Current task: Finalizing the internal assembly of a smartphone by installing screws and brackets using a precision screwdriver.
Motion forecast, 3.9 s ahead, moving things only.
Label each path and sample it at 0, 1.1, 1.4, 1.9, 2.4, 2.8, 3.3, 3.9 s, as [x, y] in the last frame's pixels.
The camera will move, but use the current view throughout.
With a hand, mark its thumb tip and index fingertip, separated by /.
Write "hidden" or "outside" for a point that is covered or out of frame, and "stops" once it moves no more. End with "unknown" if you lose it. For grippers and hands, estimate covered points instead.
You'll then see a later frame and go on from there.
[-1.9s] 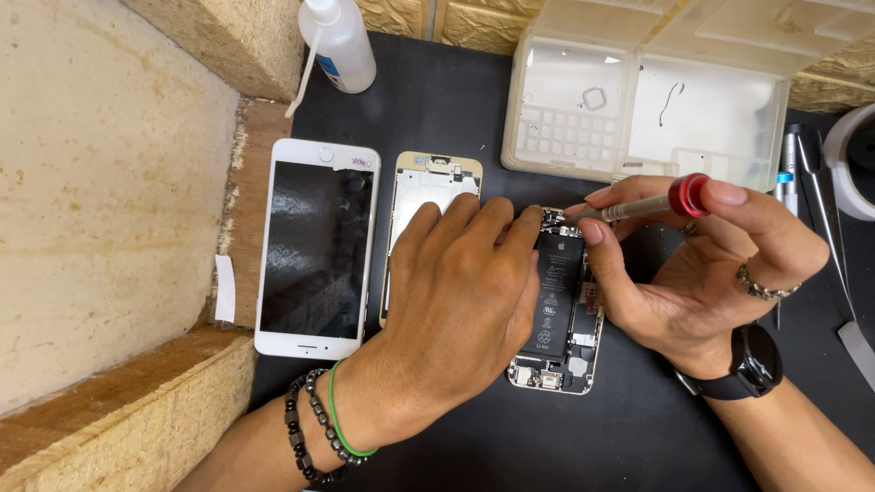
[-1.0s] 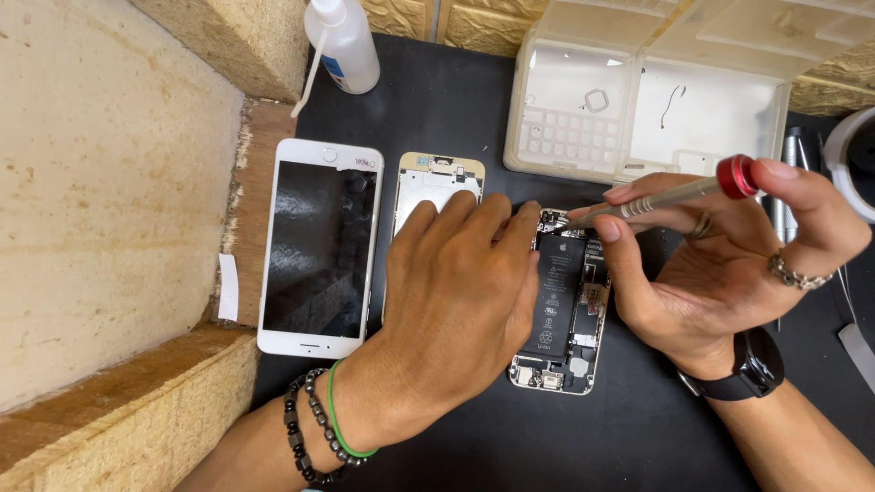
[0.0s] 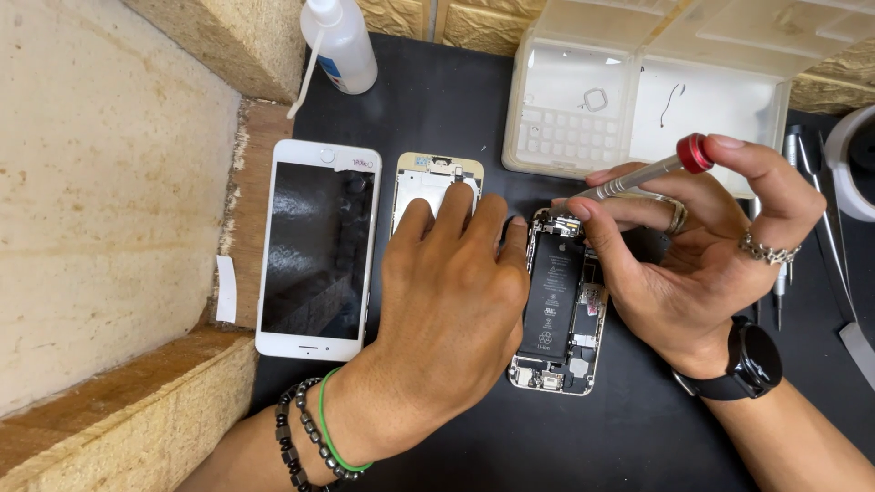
silver precision screwdriver with red cap: [637, 176] [659, 185] [636, 208] [629, 203] [634, 205] [636, 211] [638, 195] [642, 191]
left hand: [488, 282]/[499, 249] [496, 251]/[496, 248] [503, 243]/[523, 235] [507, 245]/[521, 250] [502, 225]/[506, 267] [503, 224]/[507, 269] [494, 232]/[503, 277] [480, 241]/[486, 273]
right hand: [582, 192]/[711, 157] [605, 183]/[745, 172] [595, 193]/[718, 219] [586, 204]/[709, 199] [585, 200]/[713, 181] [582, 202]/[723, 205] [595, 200]/[717, 185] [597, 196]/[721, 176]

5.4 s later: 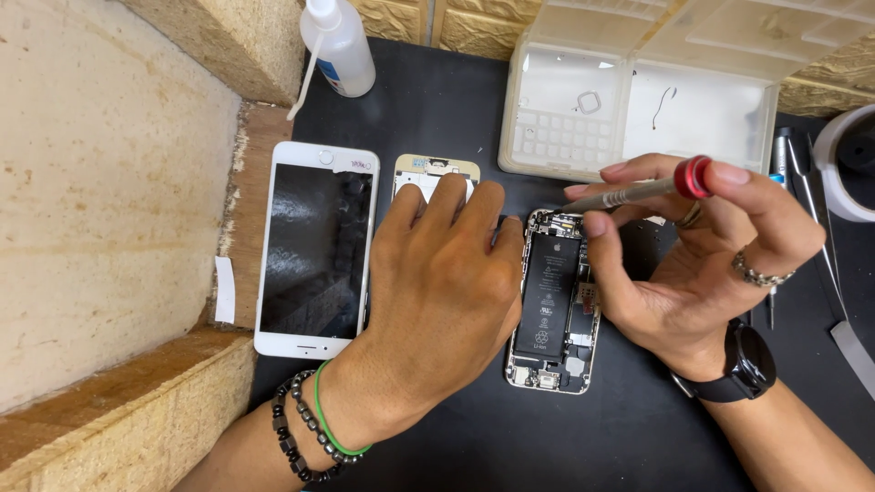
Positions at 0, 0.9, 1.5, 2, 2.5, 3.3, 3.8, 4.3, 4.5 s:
silver precision screwdriver with red cap: [634, 193] [650, 184] [649, 185] [645, 187] [637, 191] [654, 203] [644, 204] [636, 207] [634, 210]
left hand: [480, 244]/[482, 270] [481, 240]/[483, 269] [479, 239]/[482, 269] [479, 242]/[482, 271] [484, 249]/[482, 270] [481, 241]/[484, 271] [478, 241]/[484, 271] [480, 253]/[489, 279] [489, 259]/[498, 279]
right hand: [591, 198]/[694, 172] [600, 183]/[656, 167] [602, 185]/[682, 164] [600, 186]/[702, 173] [591, 198]/[712, 182] [588, 197]/[720, 183] [582, 198]/[717, 188] [577, 202]/[703, 195] [567, 205]/[709, 201]

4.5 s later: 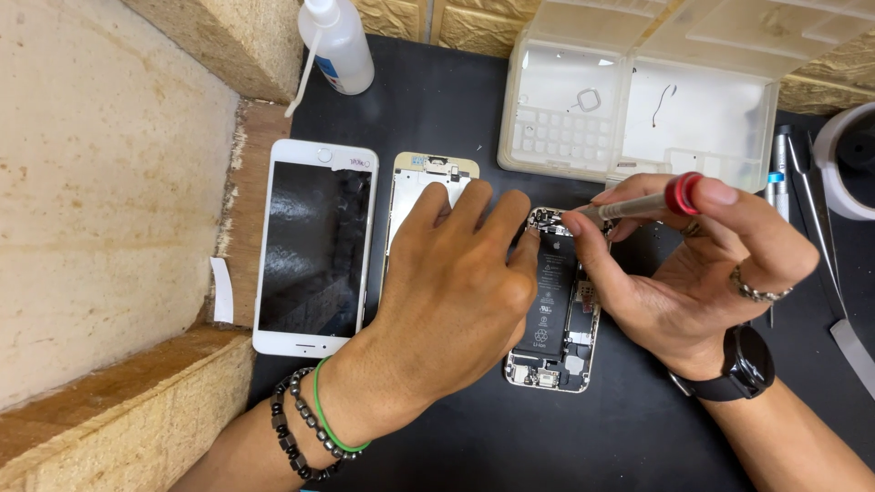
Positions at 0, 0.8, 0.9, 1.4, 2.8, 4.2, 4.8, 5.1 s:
silver precision screwdriver with red cap: [634, 206] [628, 209] [628, 207] [621, 209] [617, 214] [624, 218] [697, 189] [694, 179]
left hand: [488, 257]/[497, 277] [512, 262]/[524, 251] [511, 269]/[534, 237] [531, 307]/[550, 231] [536, 319]/[548, 230] [535, 324]/[547, 232] [533, 322]/[551, 233] [517, 277]/[514, 227]
right hand: [567, 202]/[710, 197] [575, 209]/[699, 191] [577, 210]/[701, 193] [591, 220]/[677, 190] [573, 224]/[684, 204] [589, 221]/[690, 209] [646, 172]/[811, 168] [643, 164]/[807, 159]

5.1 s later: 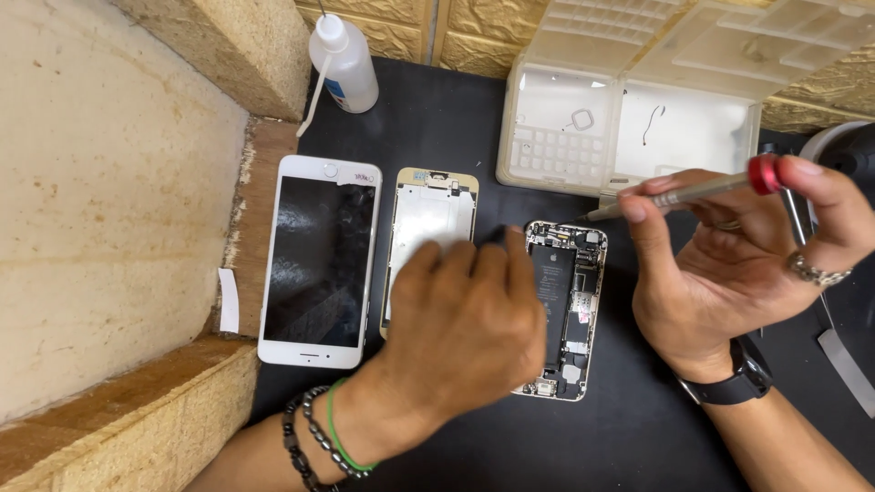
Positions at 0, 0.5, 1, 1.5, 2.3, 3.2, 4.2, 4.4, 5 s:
silver precision screwdriver with red cap: [680, 195] [623, 212] [599, 207] [605, 210] [663, 198] stops
left hand: [514, 287]/[511, 239] [487, 270]/[479, 295] [479, 282]/[483, 289] [480, 281]/[480, 291] [510, 244]/[532, 222] [490, 227]/[516, 237] [515, 238]/[520, 241] [492, 248]/[514, 246] [466, 260]/[510, 245]
right hand: [632, 181]/[781, 179] [565, 217]/[692, 198] [569, 214]/[663, 193] [571, 216]/[672, 196] [621, 197]/[763, 169] [621, 200]/[763, 172] [623, 199]/[765, 172] [621, 201]/[765, 172] [626, 200]/[774, 169]

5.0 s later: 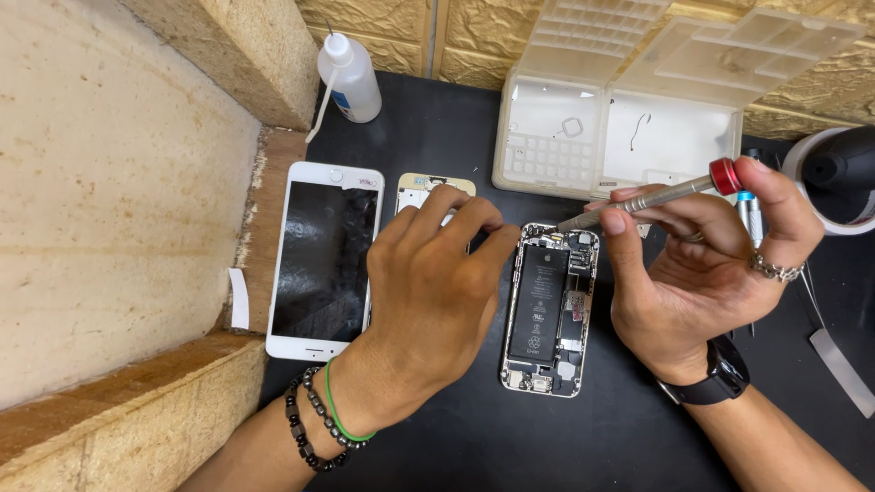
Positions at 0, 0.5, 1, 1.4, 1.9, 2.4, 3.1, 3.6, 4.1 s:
left hand: [463, 258]/[503, 243] [469, 244]/[513, 238] [466, 245]/[509, 240] [464, 244]/[509, 240] [474, 236]/[510, 239] [485, 229]/[509, 241] [495, 226]/[510, 242] [489, 237]/[496, 257] [519, 285]/[529, 253]
right hand: [611, 201]/[740, 168] [606, 201]/[737, 174] [615, 201]/[747, 173] [611, 204]/[746, 180] [609, 201]/[746, 176] [608, 202]/[738, 177] [606, 203]/[736, 182] [609, 207]/[733, 188] [598, 209]/[705, 202]

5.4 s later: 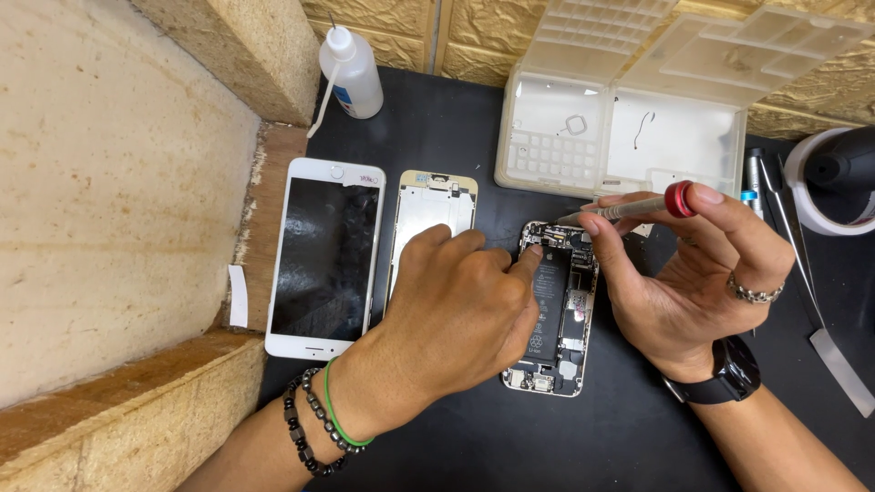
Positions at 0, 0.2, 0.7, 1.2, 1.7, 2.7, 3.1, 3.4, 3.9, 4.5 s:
silver precision screwdriver with red cap: [628, 209] [626, 211] [622, 217] [613, 223] [607, 224] [601, 211] [602, 218] [601, 214] [600, 208] [606, 216]
right hand: [586, 210]/[694, 200] [588, 210]/[694, 203] [582, 218]/[693, 218] [574, 225]/[681, 228] [577, 226]/[663, 216] [568, 220]/[654, 200] [554, 228]/[656, 205] [560, 220]/[659, 199] [569, 220]/[658, 198] [566, 224]/[668, 205]

